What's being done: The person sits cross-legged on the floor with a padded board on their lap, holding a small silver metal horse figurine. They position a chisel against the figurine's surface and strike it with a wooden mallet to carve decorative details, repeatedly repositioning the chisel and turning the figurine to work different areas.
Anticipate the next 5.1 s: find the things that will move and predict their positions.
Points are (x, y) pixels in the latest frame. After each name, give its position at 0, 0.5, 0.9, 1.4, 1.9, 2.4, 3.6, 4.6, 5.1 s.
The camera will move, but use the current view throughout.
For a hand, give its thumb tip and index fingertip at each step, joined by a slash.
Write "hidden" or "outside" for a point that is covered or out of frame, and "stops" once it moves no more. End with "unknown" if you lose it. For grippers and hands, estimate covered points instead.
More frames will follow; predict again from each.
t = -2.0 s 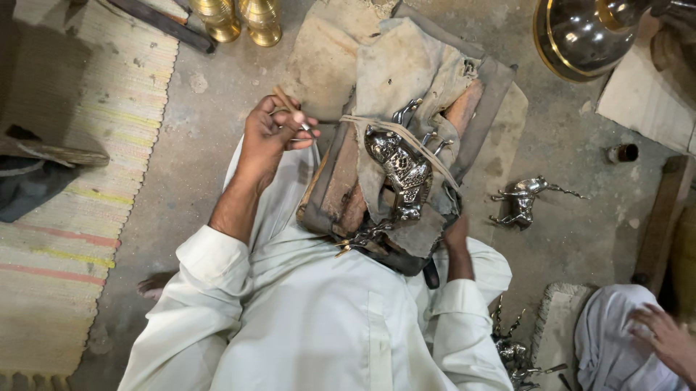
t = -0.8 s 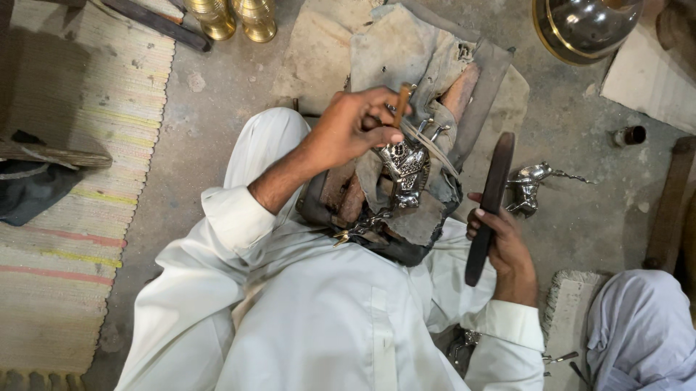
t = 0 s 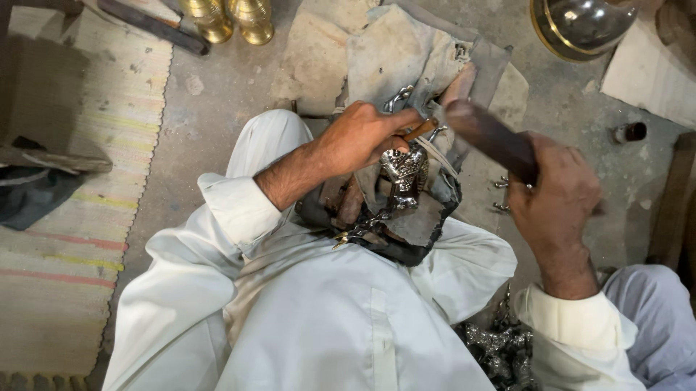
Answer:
small chisel with brown handle: (416, 131) (415, 135) (354, 99) (378, 118) (383, 132) hidden hidden hidden (386, 133)
dark wooden mallet stick: (517, 154) (525, 158) (529, 170) (487, 189) (482, 157) (523, 124) (542, 123) (535, 125) (535, 119)
left hand: (408, 149)/(416, 123) (408, 150)/(415, 126) (363, 124)/(361, 102) (383, 139)/(380, 110) (381, 144)/(380, 122) (377, 143)/(376, 128) (379, 143)/(379, 123) (371, 147)/(377, 131) (370, 146)/(382, 128)
right hand: (518, 167)/(524, 141) (518, 169)/(531, 145) (517, 187)/(509, 173) (469, 204)/(464, 188) (469, 171)/(485, 158) (510, 136)/(502, 114) (545, 126)/(539, 112) (527, 127)/(522, 112) (529, 132)/(528, 119)

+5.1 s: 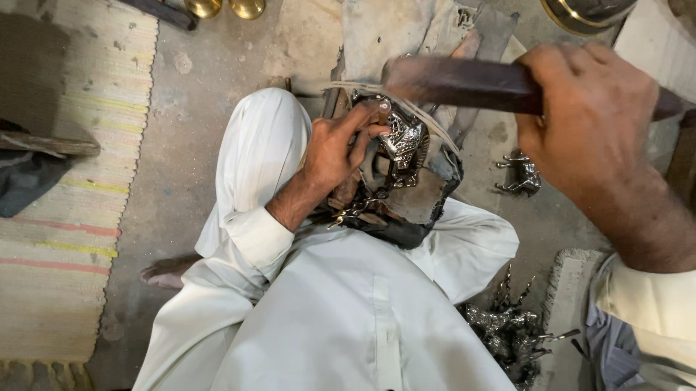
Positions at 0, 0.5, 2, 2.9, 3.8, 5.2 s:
dark wooden mallet stick: (541, 89) (548, 95) (542, 86) (520, 80) (519, 76) (537, 86)
left hand: (367, 125)/(380, 105) (368, 123)/(377, 103) (377, 130)/(369, 112) (381, 135)/(374, 124) (372, 133)/(371, 116) (382, 136)/(373, 124)
right hand: (535, 104)/(533, 89) (537, 106)/(538, 85) (542, 85)/(539, 81) (515, 93)/(494, 64) (504, 90)/(502, 62) (505, 83)/(503, 66)

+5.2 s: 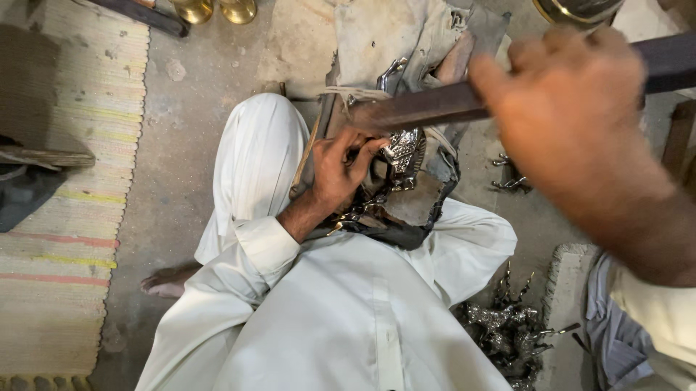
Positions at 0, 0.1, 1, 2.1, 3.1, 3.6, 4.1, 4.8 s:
small chisel with brown handle: hidden hidden (404, 94) (391, 102) (394, 104) (388, 97) (403, 100) (402, 100)
dark wooden mallet stick: (533, 87) (534, 103) (470, 205) (524, 73) (551, 79) (549, 62) (522, 93) (527, 83)
left hand: (380, 139)/(370, 127) (376, 136)/(365, 122) (400, 114)/(405, 82) (394, 121)/(383, 92) (396, 121)/(393, 95) (393, 116)/(387, 90) (402, 123)/(396, 95) (402, 121)/(396, 95)
right hand: (501, 84)/(499, 68) (509, 122)/(497, 88) (454, 209)/(451, 197) (513, 89)/(517, 65) (530, 88)/(536, 68) (527, 75)/(533, 51) (510, 102)/(518, 82) (510, 101)/(519, 83)

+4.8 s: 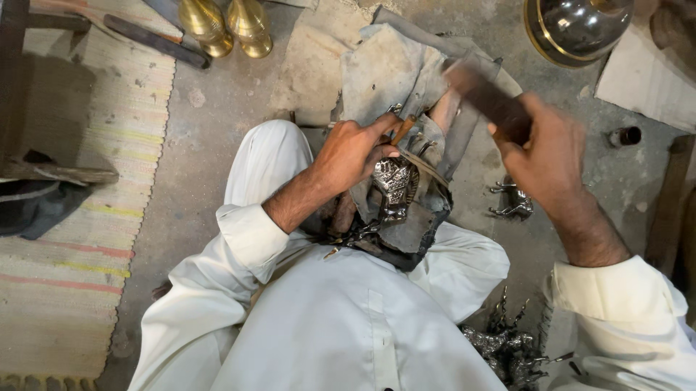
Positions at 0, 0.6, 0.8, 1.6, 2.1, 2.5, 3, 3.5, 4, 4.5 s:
small chisel with brown handle: (400, 133) (400, 131) (388, 113) (418, 142) (420, 144) (420, 145) (420, 140) (417, 144) stops
dark wooden mallet stick: (517, 122) (526, 136) (509, 148) (501, 165) (504, 165) (506, 172) (531, 153) (473, 217) (466, 213) (500, 185)
left hand: (400, 151)/(395, 128) (399, 148)/(396, 122) (393, 137)/(389, 111) (406, 162)/(416, 136) (409, 165)/(415, 138) (406, 164)/(418, 140) (407, 163)/(421, 134) (407, 166)/(423, 134) (403, 166)/(424, 137) (406, 167)/(418, 139)
right hand: (501, 136)/(509, 121) (510, 143)/(512, 127) (496, 160)/(504, 141) (495, 173)/(506, 156) (495, 175)/(508, 158) (498, 181)/(511, 163) (500, 173)/(516, 165) (464, 210)/(457, 203) (442, 221)/(457, 205) (479, 197)/(496, 172)

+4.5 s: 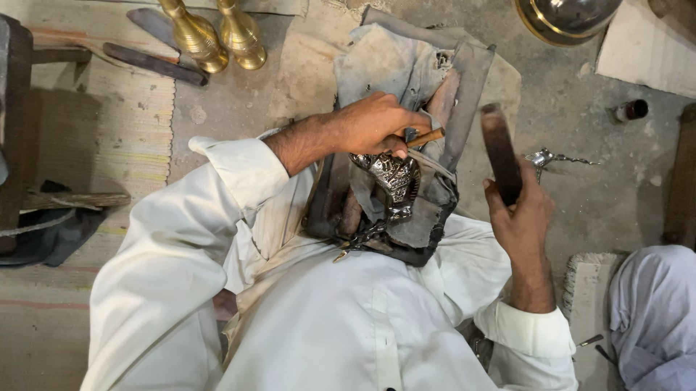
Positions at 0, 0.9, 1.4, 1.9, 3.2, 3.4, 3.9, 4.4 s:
small chisel with brown handle: (423, 139) (422, 160) (421, 162) (422, 163) (417, 159) (415, 160) (416, 162) (399, 130)
dark wooden mallet stick: (506, 172) (470, 208) (486, 213) (516, 217) (489, 209) (486, 209) (489, 212) (472, 204)
left hand: (408, 162)/(418, 133) (402, 170)/(423, 155) (402, 173)/(424, 158) (401, 174)/(415, 159) (400, 170)/(414, 153) (400, 170)/(416, 155) (400, 171)/(416, 157) (400, 150)/(415, 121)
right hand: (485, 185)/(501, 159) (463, 216)/(488, 201) (469, 222)/(496, 206) (476, 224)/(504, 208) (459, 216)/(488, 200) (470, 219)/(493, 197) (478, 225)/(495, 200) (458, 225)/(476, 209)

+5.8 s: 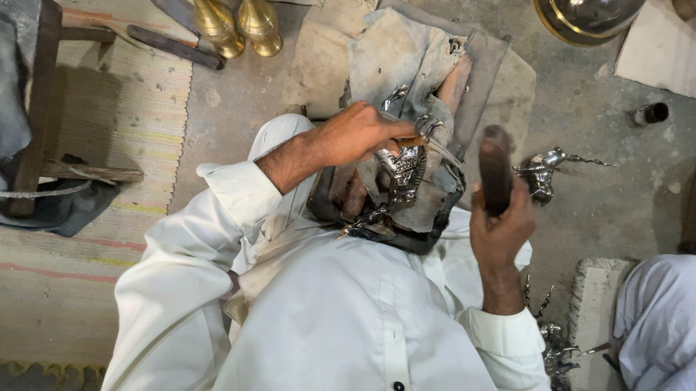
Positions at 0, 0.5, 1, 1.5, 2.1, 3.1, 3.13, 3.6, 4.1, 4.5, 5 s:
small chisel with brown handle: (409, 141) (412, 146) (413, 149) (415, 152) (418, 158) (413, 160) (417, 161) (417, 161) (415, 163) (420, 162) (421, 171)
dark wooden mallet stick: (496, 182) (495, 182) (496, 190) (504, 190) (480, 198) (490, 204) (492, 202) (504, 204) (548, 220) (468, 221) (460, 225)
left hand: (385, 146)/(409, 134) (382, 149)/(417, 135) (380, 148)/(419, 137) (382, 150)/(417, 139) (400, 162)/(416, 150) (384, 154)/(417, 151) (385, 154)/(417, 151) (391, 155)/(420, 151) (385, 159)/(414, 155) (404, 165)/(422, 154) (398, 167)/(419, 161)
right hand: (472, 192)/(495, 175) (488, 196)/(497, 166) (490, 196)/(506, 173) (496, 193)/(521, 173) (468, 206)/(487, 189) (489, 212)/(500, 190) (490, 211)/(502, 190) (492, 207)/(505, 191) (498, 210)/(515, 199) (444, 226)/(463, 214) (449, 235)/(477, 215)

